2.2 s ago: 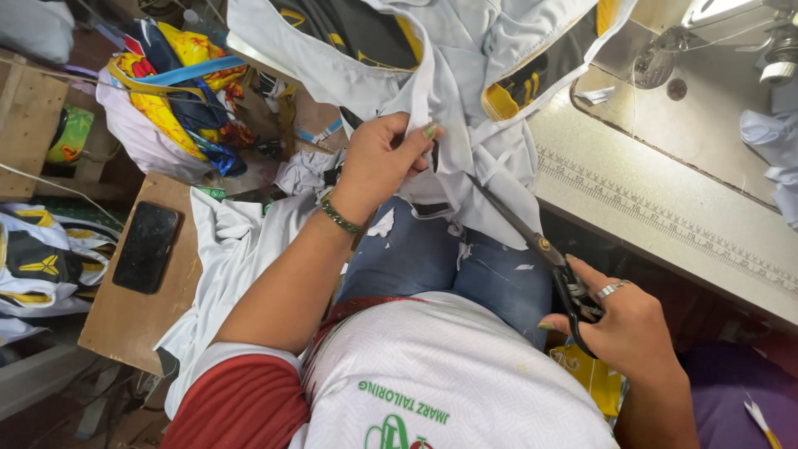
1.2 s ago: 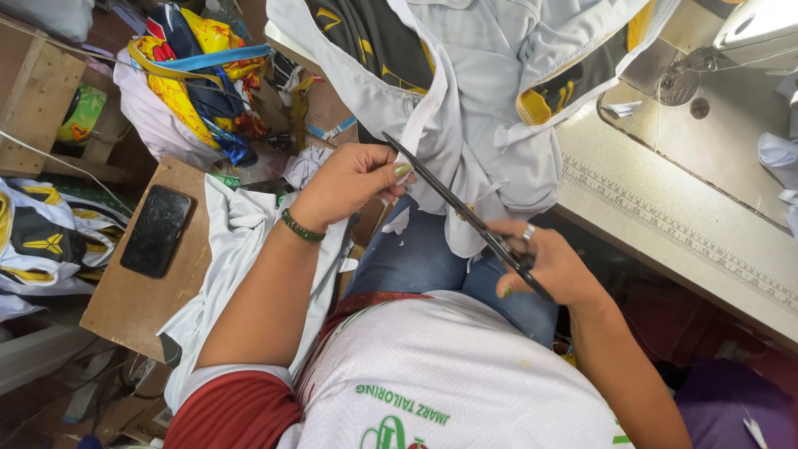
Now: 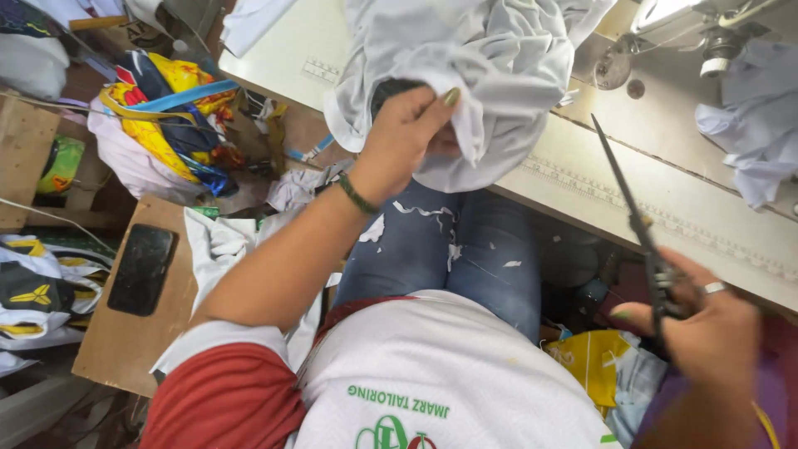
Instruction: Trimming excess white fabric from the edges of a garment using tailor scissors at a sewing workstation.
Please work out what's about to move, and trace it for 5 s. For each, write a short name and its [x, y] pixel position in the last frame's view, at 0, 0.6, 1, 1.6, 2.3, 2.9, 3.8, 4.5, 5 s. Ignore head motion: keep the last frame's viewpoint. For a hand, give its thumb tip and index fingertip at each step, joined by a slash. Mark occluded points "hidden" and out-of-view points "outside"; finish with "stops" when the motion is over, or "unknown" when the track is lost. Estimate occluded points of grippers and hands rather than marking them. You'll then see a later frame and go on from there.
black tailor scissors: [648, 247] [549, 247] [546, 241] [541, 237] [531, 227] [530, 232] [533, 237] [524, 222] [529, 236]
left hand: [460, 94]/[452, 118] [481, 177]/[472, 150] [488, 191]/[484, 166] [477, 191]/[470, 160] [441, 159]/[439, 126] [469, 182]/[449, 138] [455, 176]/[447, 137] [474, 198]/[451, 132] [449, 160]/[444, 135]
right hand: [613, 314]/[658, 248] [522, 311]/[578, 248] [517, 303]/[571, 240] [522, 295]/[562, 244] [507, 295]/[555, 229] [504, 292]/[552, 232] [512, 294]/[553, 237] [500, 283]/[547, 223] [511, 293]/[551, 239]

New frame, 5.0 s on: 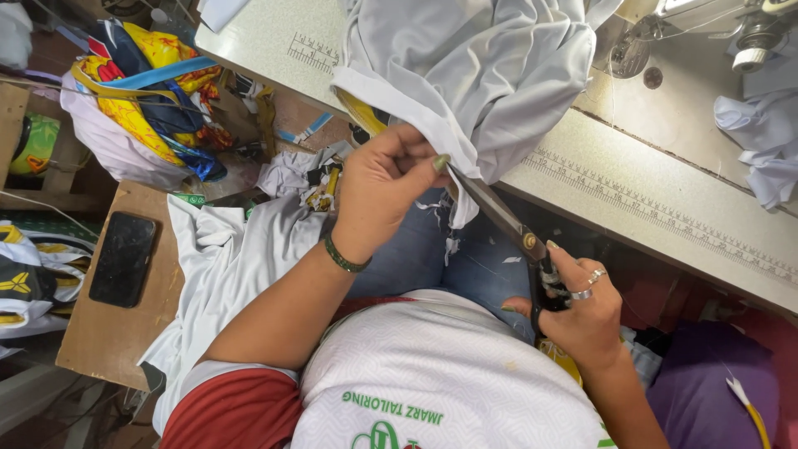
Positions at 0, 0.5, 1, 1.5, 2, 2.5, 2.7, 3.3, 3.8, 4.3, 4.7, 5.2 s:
black tailor scissors: [529, 241] [527, 233] [528, 236] [528, 229] [532, 231] [531, 226] [529, 221] [526, 217] [546, 245] [466, 277] [479, 263] [735, 241]
white jersey with black and yellow panels: [468, 81] [470, 79] [472, 79] [476, 80] [476, 81] [481, 85] [482, 86] [480, 85] [476, 98] [456, 116] [462, 105] [439, 129]
left hand: [447, 163]/[443, 134] [457, 181]/[447, 133] [451, 174]/[445, 133] [464, 186]/[459, 143] [473, 197]/[459, 144] [450, 161]/[437, 150] [458, 169]/[445, 155] [462, 185]/[456, 174] [414, 183]/[416, 181] [353, 223]/[364, 227] [360, 212]/[374, 204] [318, 199]/[331, 142]
right hand: [507, 299]/[553, 245] [504, 291]/[552, 239] [506, 293]/[549, 244] [506, 288]/[552, 238] [510, 292]/[555, 242] [507, 282]/[560, 232] [502, 276]/[558, 222] [498, 272]/[555, 215] [541, 341]/[549, 255] [534, 363]/[484, 292] [546, 351]/[502, 276] [695, 299]/[739, 274]

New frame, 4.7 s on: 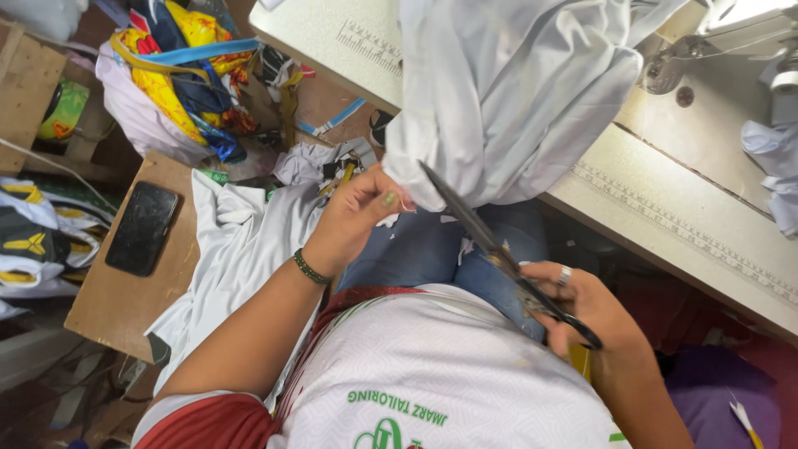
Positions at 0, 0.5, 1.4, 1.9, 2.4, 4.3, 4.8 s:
black tailor scissors: [501, 258] [752, 261] [754, 193] [755, 192] [757, 191] [758, 223] [796, 182]
white jersey with black and yellow panels: [505, 100] [486, 118] [276, 162] [222, 341] hidden hidden hidden
left hand: [395, 195]/[406, 190] [365, 173]/[380, 122] [212, 146]/[243, 88] [125, 397]/[141, 392] [285, 259]/[218, 225] unknown
right hand: [564, 347]/[522, 274] [709, 315]/[753, 295] [734, 183]/[756, 202] unknown

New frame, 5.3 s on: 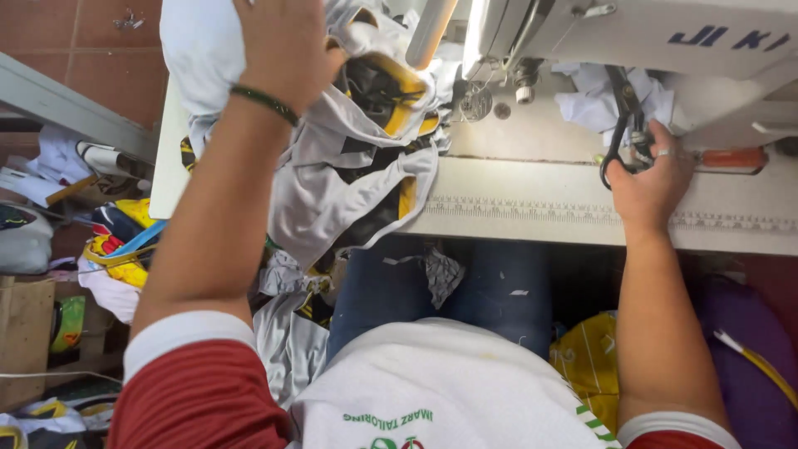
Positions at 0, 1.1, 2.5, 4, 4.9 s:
black tailor scissors: [630, 112] [624, 112] [525, 223] [622, 124] [627, 123]
white jersey with black and yellow panels: [343, 193] [296, 168] [322, 200] [319, 176] [324, 145]
right hand: [618, 163]/[655, 123] [613, 165]/[649, 126] [563, 300]/[550, 238] [619, 194]/[643, 157] [622, 190]/[646, 156]

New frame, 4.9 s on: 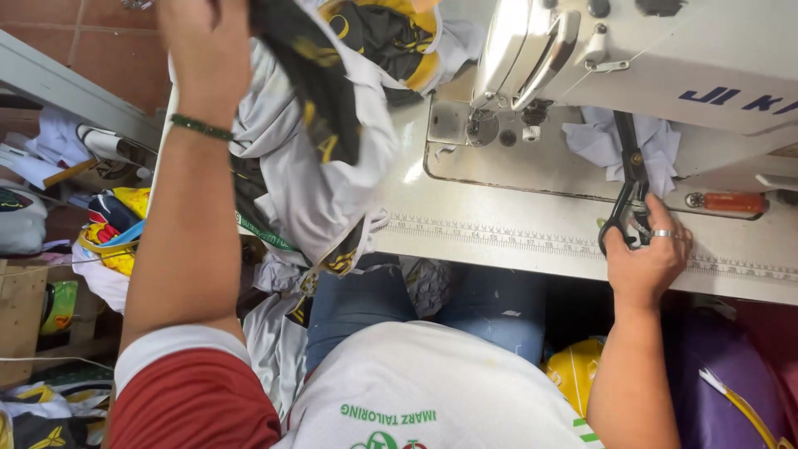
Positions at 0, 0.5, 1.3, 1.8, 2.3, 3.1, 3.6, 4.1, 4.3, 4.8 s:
black tailor scissors: [635, 162] [637, 162] [625, 215] [600, 293] [494, 296] [486, 267] [516, 244] [470, 249] [467, 246] [464, 254]
white jersey with black and yellow panels: [325, 166] [330, 146] [308, 157] [342, 165] [331, 182] [331, 173] [345, 180] [346, 174] [335, 175] [326, 177]
right hand: [624, 228]/[652, 198] [623, 231]/[652, 201] [630, 283]/[658, 244] [618, 395]/[624, 300] [516, 395]/[505, 303] [479, 342]/[493, 282] [516, 320]/[536, 262] [481, 316]/[494, 262] [478, 316]/[491, 263] [476, 326]/[488, 269]

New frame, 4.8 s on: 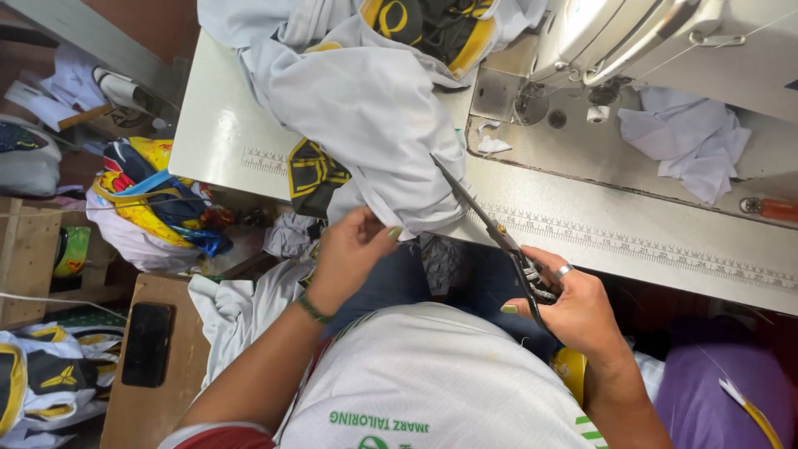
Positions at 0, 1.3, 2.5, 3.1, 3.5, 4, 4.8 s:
black tailor scissors: [501, 232] [521, 247] [520, 250] [521, 243] [512, 233] [508, 244] [505, 242]
white jersey with black and yellow panels: [362, 137] [370, 116] [382, 119] [386, 123] [376, 124] stops
left hand: [391, 226]/[387, 224] [460, 193]/[454, 166] [446, 192]/[443, 165] [456, 198]/[447, 165] [454, 215]/[434, 162] [427, 177]/[414, 150] [436, 199]/[404, 146]
right hand: [507, 307]/[525, 251] [496, 305]/[553, 246] [503, 315]/[546, 256] [499, 303]/[543, 245] [494, 298]/[535, 240] [495, 306]/[532, 251] [490, 309]/[528, 248]

